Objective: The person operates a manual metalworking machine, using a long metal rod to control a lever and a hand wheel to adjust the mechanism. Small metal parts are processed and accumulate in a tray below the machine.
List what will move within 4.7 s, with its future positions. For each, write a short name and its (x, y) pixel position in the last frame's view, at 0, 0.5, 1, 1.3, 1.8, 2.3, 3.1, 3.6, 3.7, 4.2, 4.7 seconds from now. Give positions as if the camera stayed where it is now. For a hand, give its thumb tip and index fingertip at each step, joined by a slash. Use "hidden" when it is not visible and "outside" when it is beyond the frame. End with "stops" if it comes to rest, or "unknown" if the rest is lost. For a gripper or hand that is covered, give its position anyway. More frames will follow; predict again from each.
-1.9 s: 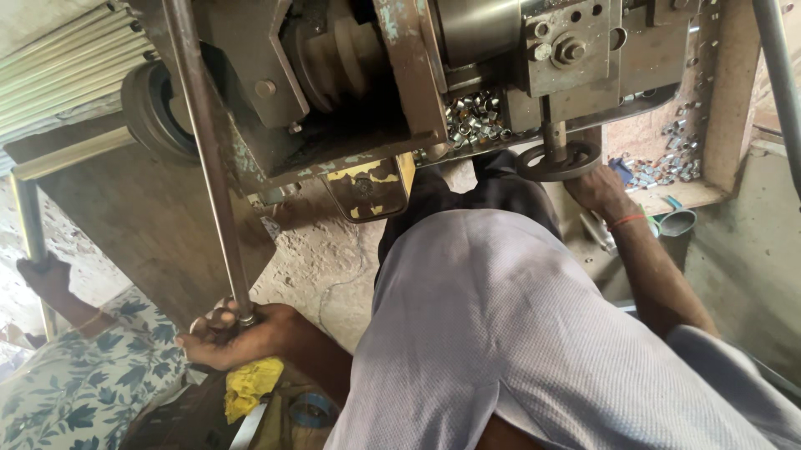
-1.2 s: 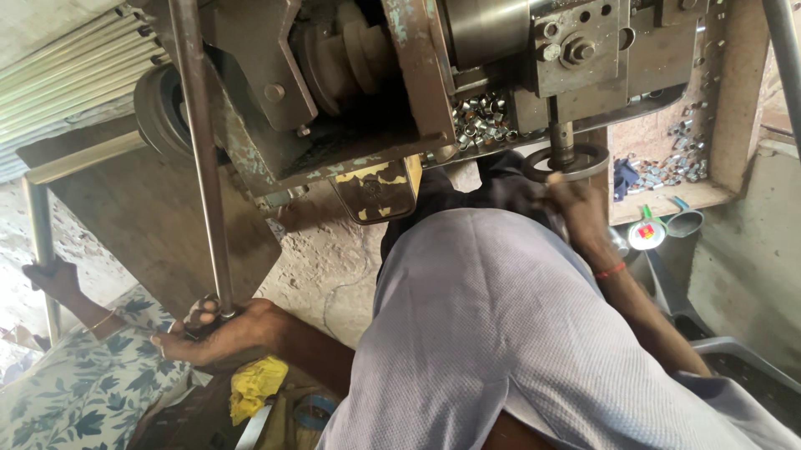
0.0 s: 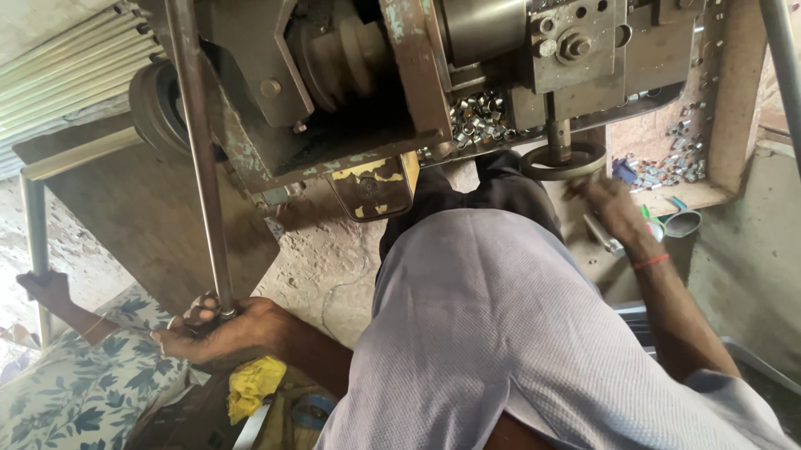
right hand: (577, 183)/(562, 188) (527, 171)/(535, 170) (536, 179)/(536, 187) (624, 149)/(580, 158) (591, 163)/(571, 187) (560, 187)/(550, 197) (561, 166)/(561, 157) (631, 142)/(582, 166) (633, 143)/(588, 177) (522, 175)/(528, 171) (545, 176)/(538, 169)

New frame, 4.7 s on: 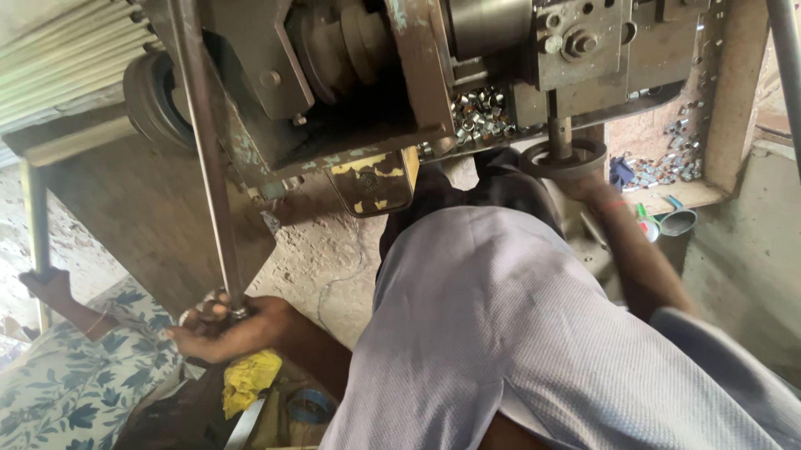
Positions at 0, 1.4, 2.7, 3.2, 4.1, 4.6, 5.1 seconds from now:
left hand: (168, 341)/(182, 320) (149, 338)/(173, 319) (147, 334)/(171, 318) (151, 336)/(174, 319) (155, 335)/(172, 314) (176, 338)/(193, 316) (181, 337)/(202, 316)
right hand: (545, 174)/(539, 167) (636, 142)/(594, 181) (574, 177)/(566, 170) (624, 150)/(580, 155) (562, 168)/(557, 164) (562, 166)/(557, 154) (533, 165)/(536, 156)

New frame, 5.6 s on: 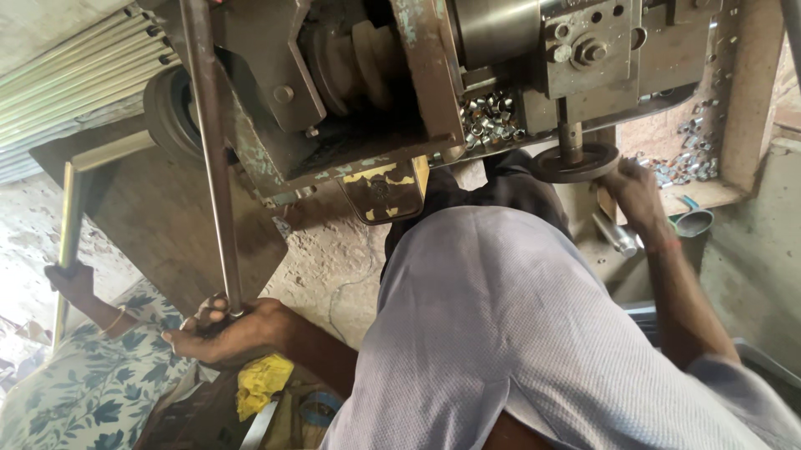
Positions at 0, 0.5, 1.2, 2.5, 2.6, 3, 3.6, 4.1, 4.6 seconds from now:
left hand: (164, 340)/(188, 322) (164, 341)/(192, 323) (166, 337)/(191, 321) (160, 339)/(184, 322) (158, 339)/(182, 323) (158, 339)/(185, 322) (161, 339)/(186, 316) (194, 330)/(186, 321) (162, 336)/(184, 320)
right hand: (588, 172)/(582, 170) (626, 151)/(586, 156) (620, 153)/(587, 174) (576, 170)/(572, 160) (549, 175)/(550, 166) (637, 145)/(588, 162) (536, 180)/(537, 174) (541, 171)/(543, 168) (572, 177)/(565, 171)

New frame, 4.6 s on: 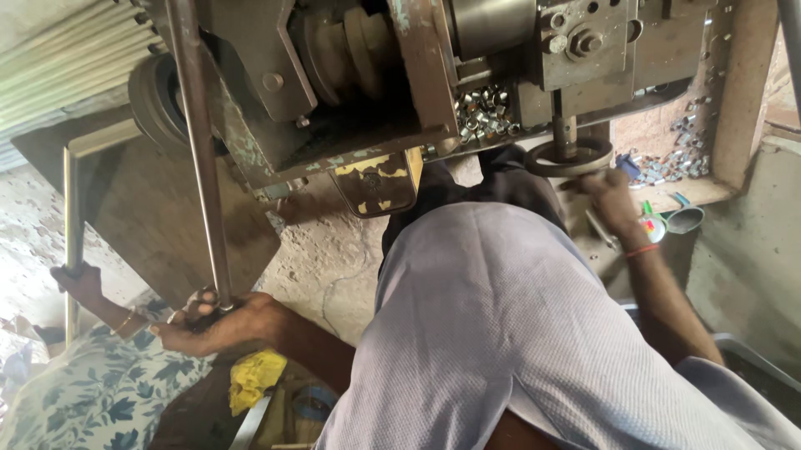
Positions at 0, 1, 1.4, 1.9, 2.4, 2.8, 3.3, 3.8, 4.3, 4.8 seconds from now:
right hand: (570, 174)/(563, 168) (620, 147)/(586, 172) (580, 166)/(573, 168) (556, 164)/(548, 158) (549, 172)/(549, 165) (635, 139)/(584, 150) (596, 158)/(574, 183) (563, 185)/(549, 195) (525, 176)/(531, 172) (561, 168)/(548, 187)

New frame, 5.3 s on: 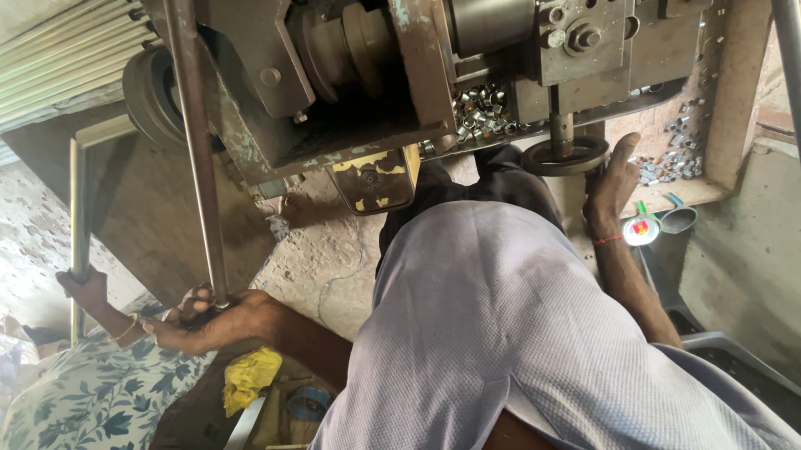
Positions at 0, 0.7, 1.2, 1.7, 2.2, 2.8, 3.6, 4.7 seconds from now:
left hand: (154, 334)/(157, 313) (153, 332)/(167, 311) (156, 334)/(165, 312) (154, 336)/(173, 317) (154, 334)/(165, 314) (163, 331)/(160, 313) (159, 340)/(163, 315) (155, 336)/(175, 318)
right hand: (638, 139)/(594, 175) (581, 176)/(568, 185) (535, 168)/(536, 167) (542, 173)/(537, 185) (638, 140)/(594, 174) (552, 169)/(547, 187) (548, 163)/(544, 158) (639, 141)/(597, 180)

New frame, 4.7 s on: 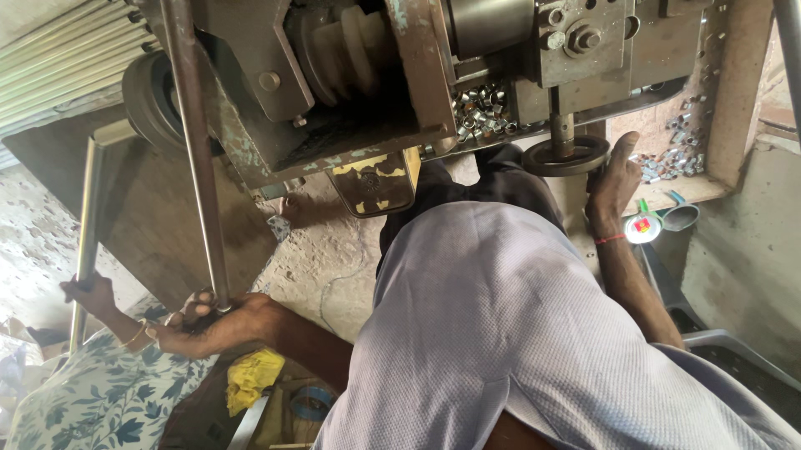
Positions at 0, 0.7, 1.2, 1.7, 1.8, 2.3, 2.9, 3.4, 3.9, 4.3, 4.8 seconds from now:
right hand: (638, 140)/(596, 179) (548, 196)/(535, 193) (534, 179)/(530, 179) (566, 165)/(552, 182) (606, 149)/(572, 164) (628, 143)/(590, 176) (559, 185)/(552, 189) (528, 179)/(527, 172) (558, 170)/(546, 185) (636, 138)/(585, 158) (531, 176)/(533, 183)

